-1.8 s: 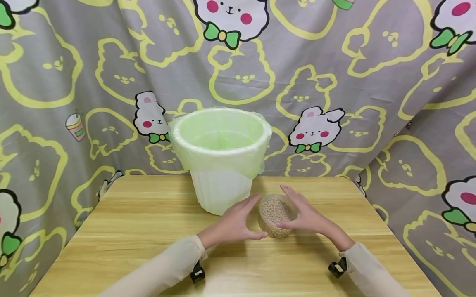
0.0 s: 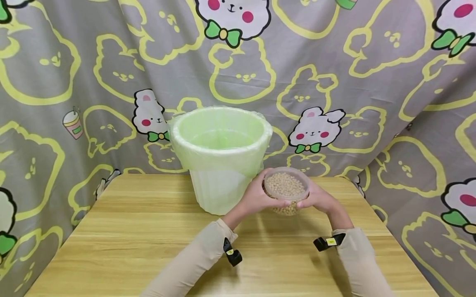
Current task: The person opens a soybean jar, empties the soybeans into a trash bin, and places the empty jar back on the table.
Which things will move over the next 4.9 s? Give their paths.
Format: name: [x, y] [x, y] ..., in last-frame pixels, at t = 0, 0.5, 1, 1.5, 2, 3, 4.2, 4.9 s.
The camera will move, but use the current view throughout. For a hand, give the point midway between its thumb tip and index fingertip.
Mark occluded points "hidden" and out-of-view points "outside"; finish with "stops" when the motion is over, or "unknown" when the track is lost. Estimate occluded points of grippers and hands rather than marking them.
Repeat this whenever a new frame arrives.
clear round plastic soybean jar: [286, 192] [286, 187] [287, 183] [292, 184] [287, 176] [291, 177] [297, 175] [296, 175]
translucent round plastic lid: [286, 184] [288, 179] [288, 176] [291, 177] [286, 170] [289, 169] [268, 195] [258, 218]
left hand: [285, 186] [286, 177] [286, 175] [288, 175] [285, 169] [286, 168] [265, 196] [255, 218]
right hand: [290, 188] [290, 184] [290, 181] [293, 183] [288, 177] [293, 177] [299, 174] [299, 175]

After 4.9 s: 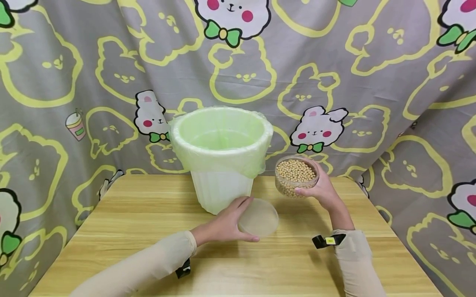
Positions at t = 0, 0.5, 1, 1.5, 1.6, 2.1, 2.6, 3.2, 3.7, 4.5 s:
clear round plastic soybean jar: [296, 176] [293, 175] [288, 174] [287, 173] [287, 173] [291, 170] [298, 155] [303, 121] [293, 107] [279, 104]
translucent round plastic lid: [258, 219] [256, 227] [254, 231] stops
left hand: [256, 218] [254, 227] [252, 231] [257, 224] [260, 216] [243, 161] [237, 151] stops
right hand: [300, 175] [297, 174] [293, 173] [292, 171] [292, 170] [295, 167] [302, 153] [306, 117] [297, 104] [284, 100]

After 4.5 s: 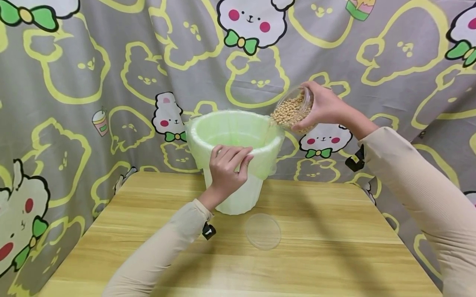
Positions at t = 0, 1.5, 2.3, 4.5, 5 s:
clear round plastic soybean jar: [293, 109] [289, 108] [287, 107] [278, 110] [275, 107]
right hand: [297, 104] [292, 104] [289, 104] [280, 109] [276, 106]

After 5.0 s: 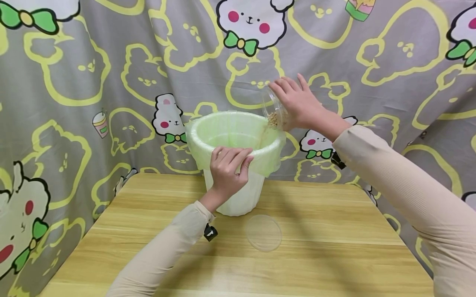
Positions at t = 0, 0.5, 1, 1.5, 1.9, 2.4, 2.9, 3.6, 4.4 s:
clear round plastic soybean jar: [275, 108] [273, 106] [270, 105] [270, 105] [270, 105] [267, 112] [291, 103] [310, 159] [291, 193]
right hand: [276, 107] [273, 105] [269, 106] [270, 104] [271, 105] [268, 110] [296, 103] [314, 156] [296, 190]

